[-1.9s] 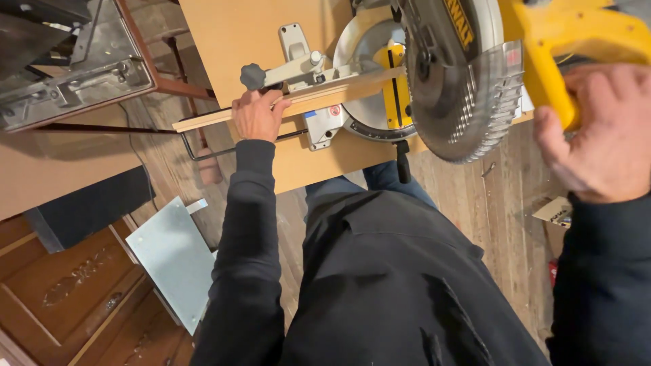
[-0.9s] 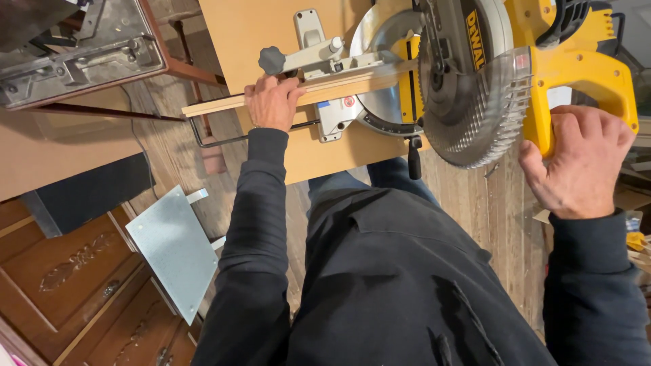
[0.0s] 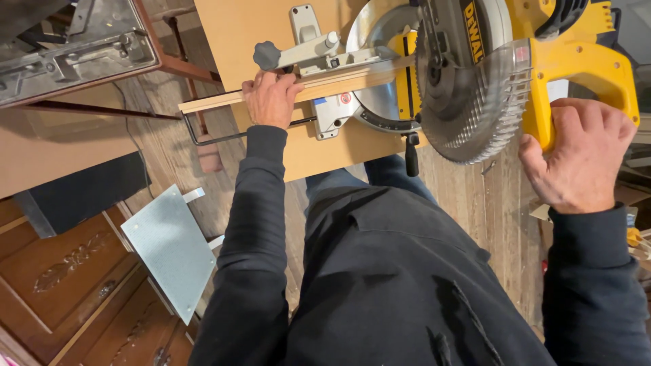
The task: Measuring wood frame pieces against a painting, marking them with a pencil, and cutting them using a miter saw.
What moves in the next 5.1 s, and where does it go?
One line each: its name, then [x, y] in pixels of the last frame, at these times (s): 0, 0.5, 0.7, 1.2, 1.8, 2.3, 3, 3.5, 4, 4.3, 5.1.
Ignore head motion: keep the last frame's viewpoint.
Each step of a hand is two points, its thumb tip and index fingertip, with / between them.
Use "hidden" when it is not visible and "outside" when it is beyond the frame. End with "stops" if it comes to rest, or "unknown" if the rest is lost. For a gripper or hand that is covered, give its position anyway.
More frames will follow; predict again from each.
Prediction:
yellow DeWalt miter saw head: [501, 59] [520, 48] [514, 52] [516, 57] [510, 58] [521, 49] [505, 60] [503, 59] [502, 61] [503, 60] [509, 55]
left hand: [300, 87]/[293, 82] [299, 91]/[290, 82] [301, 91]/[290, 82] [302, 90]/[290, 82] [302, 88]/[289, 81] [302, 87]/[291, 81] [312, 83]/[295, 76] [310, 83]/[294, 78] [311, 82]/[295, 78] [312, 83]/[295, 77] [376, 135]/[370, 137]
right hand: [527, 143]/[554, 128] [571, 115]/[590, 102] [549, 128]/[578, 113] [561, 132]/[576, 118] [550, 141]/[563, 125] [569, 128]/[583, 119] [540, 143]/[558, 123] [534, 143]/[556, 128] [521, 142]/[551, 128] [525, 145]/[551, 130] [539, 137]/[571, 118]

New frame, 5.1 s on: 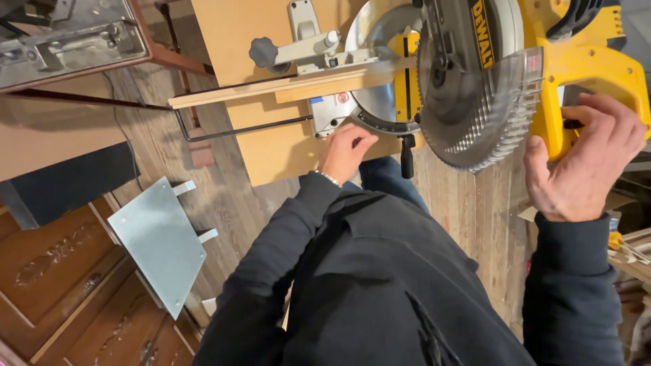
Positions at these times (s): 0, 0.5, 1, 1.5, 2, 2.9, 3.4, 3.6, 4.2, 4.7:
left hand: [373, 137]/[367, 139] [405, 95]/[414, 98] [413, 95]/[421, 93] [422, 107]/[419, 90] [427, 116]/[416, 90] [425, 118]/[417, 98] stops
right hand: [537, 148]/[569, 130] [549, 144]/[575, 126] [549, 140]/[575, 120] [550, 138]/[572, 117] [550, 139]/[572, 119] [535, 143]/[556, 127] [534, 145]/[556, 128] [535, 146]/[556, 128] [535, 145]/[556, 128] [528, 142]/[588, 90]

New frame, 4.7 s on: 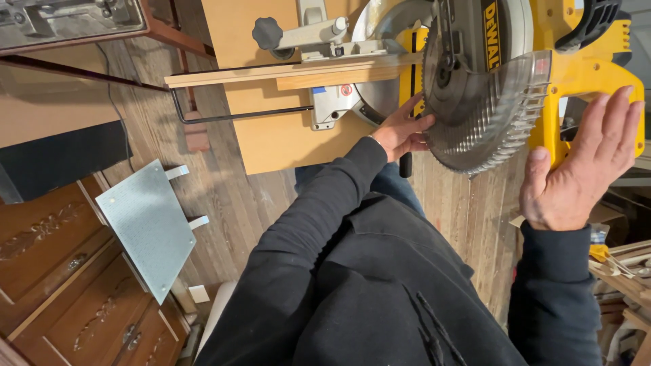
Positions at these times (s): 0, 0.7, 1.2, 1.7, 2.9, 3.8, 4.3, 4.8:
left hand: [431, 117]/[424, 94] [430, 118]/[423, 94] [431, 117]/[422, 93] [323, 91]/[305, 80] [302, 66]/[282, 63] stops
right hand: [537, 146]/[603, 96] [533, 145]/[593, 97] [535, 144]/[589, 98] [538, 141]/[589, 95] [537, 140]/[580, 102] stops

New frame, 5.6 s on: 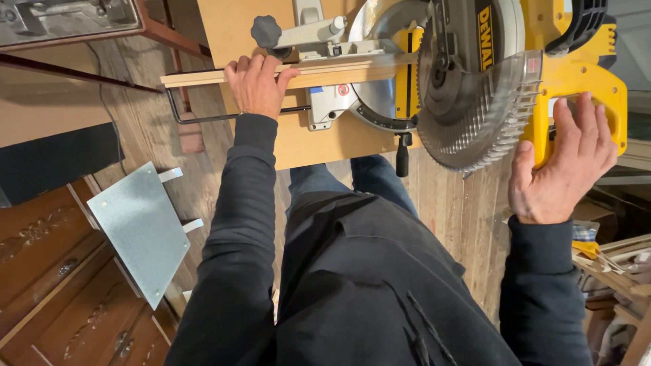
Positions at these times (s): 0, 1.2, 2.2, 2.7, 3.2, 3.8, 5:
left hand: [298, 70]/[275, 67] [315, 67]/[293, 64] [313, 68]/[296, 46] stops
right hand: [523, 142]/[560, 109] [524, 139]/[560, 105] [546, 127]/[572, 144] [557, 127]/[573, 150] [538, 139]/[549, 152] [539, 141]/[548, 152] [544, 139]/[552, 146]

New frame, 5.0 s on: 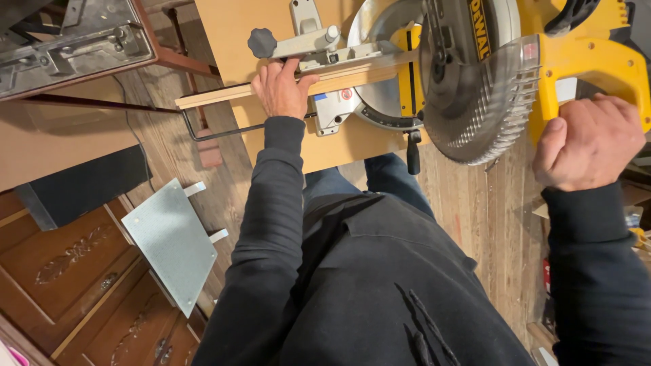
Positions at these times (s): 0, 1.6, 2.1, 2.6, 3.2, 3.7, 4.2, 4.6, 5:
thin wooden frame strip: [299, 79] [309, 77] [320, 146] [457, 211] [533, 294] [648, 352] outside outside outside
yellow DeWalt miter saw head: [510, 56] hidden hidden outside outside hidden hidden hidden hidden
left hand: [317, 77]/[299, 59] [306, 87]/[293, 64] [304, 150]/[303, 140] [431, 211]/[439, 207] [536, 297]/[546, 297] outside outside outside outside

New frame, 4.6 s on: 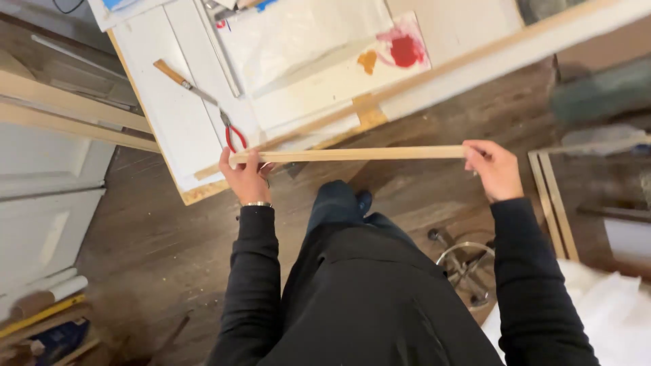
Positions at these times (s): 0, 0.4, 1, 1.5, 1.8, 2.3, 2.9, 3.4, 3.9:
thin wooden frame strip: [354, 155] [347, 79] [356, 73] [373, 57] [444, 3] outside outside outside outside
left hand: [253, 154]/[230, 146] [248, 111]/[242, 109] [258, 111]/[254, 110] [263, 88]/[259, 86] [333, 4]/[330, 6] outside outside outside outside
right hand: [466, 154]/[463, 145] [453, 41]/[452, 42] [453, 36]/[453, 37] [478, 29]/[482, 24] [545, 14]/outside outside outside outside outside

